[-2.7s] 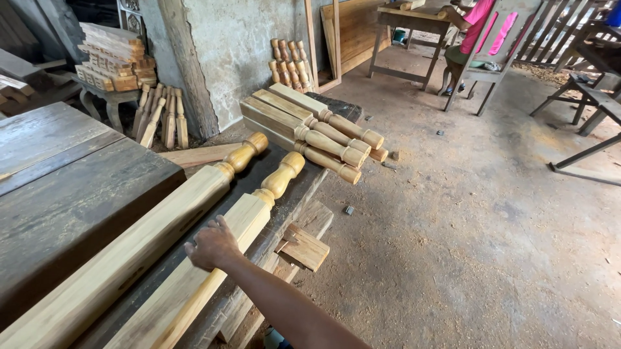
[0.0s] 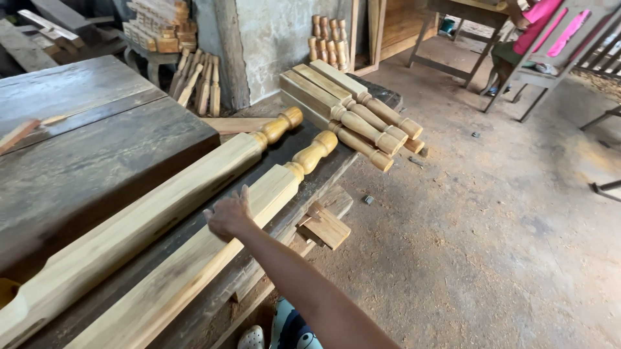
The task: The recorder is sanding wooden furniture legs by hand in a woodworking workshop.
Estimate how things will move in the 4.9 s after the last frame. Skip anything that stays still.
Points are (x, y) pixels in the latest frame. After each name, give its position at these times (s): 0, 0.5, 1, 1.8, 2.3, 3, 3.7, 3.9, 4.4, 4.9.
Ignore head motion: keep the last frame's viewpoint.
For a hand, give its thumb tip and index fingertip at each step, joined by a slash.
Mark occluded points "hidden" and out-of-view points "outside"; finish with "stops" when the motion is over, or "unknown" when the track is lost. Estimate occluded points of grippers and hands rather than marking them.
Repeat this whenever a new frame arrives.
right hand: (202, 210)/(221, 215) (189, 221)/(210, 221) (184, 226)/(203, 227) (188, 222)/(213, 232) (187, 224)/(212, 230) (188, 223)/(214, 232) (192, 222)/(218, 230) stops

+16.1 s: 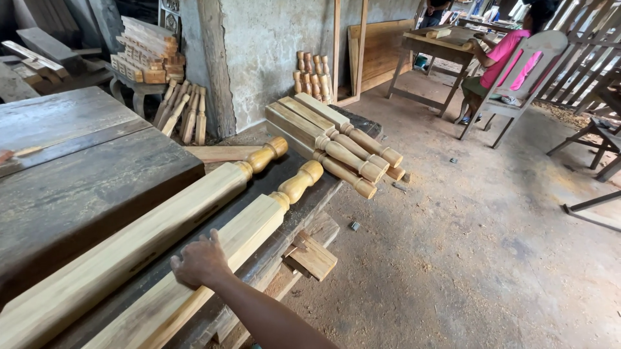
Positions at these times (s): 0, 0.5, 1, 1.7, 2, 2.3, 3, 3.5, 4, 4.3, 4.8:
right hand: (171, 260)/(193, 268) (172, 260)/(193, 267) (177, 250)/(190, 255) (162, 258)/(186, 259) (161, 257)/(183, 255) (158, 258)/(180, 258) stops

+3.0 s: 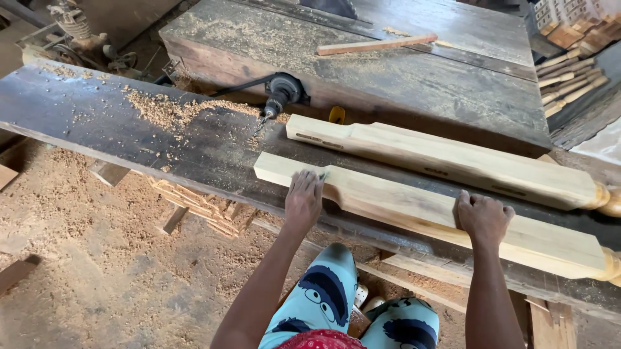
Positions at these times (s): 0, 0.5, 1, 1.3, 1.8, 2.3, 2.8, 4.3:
small dark green pencil: (322, 176) (323, 174) (322, 178) (329, 163) (332, 158) (331, 162) (334, 158) (328, 168)
left hand: (321, 181)/(316, 173) (320, 180)/(321, 170) (320, 184)/(319, 175) (326, 168)/(321, 163) (327, 171)/(325, 159) (328, 171)/(324, 163) (330, 168)/(327, 160) (328, 177)/(324, 169)

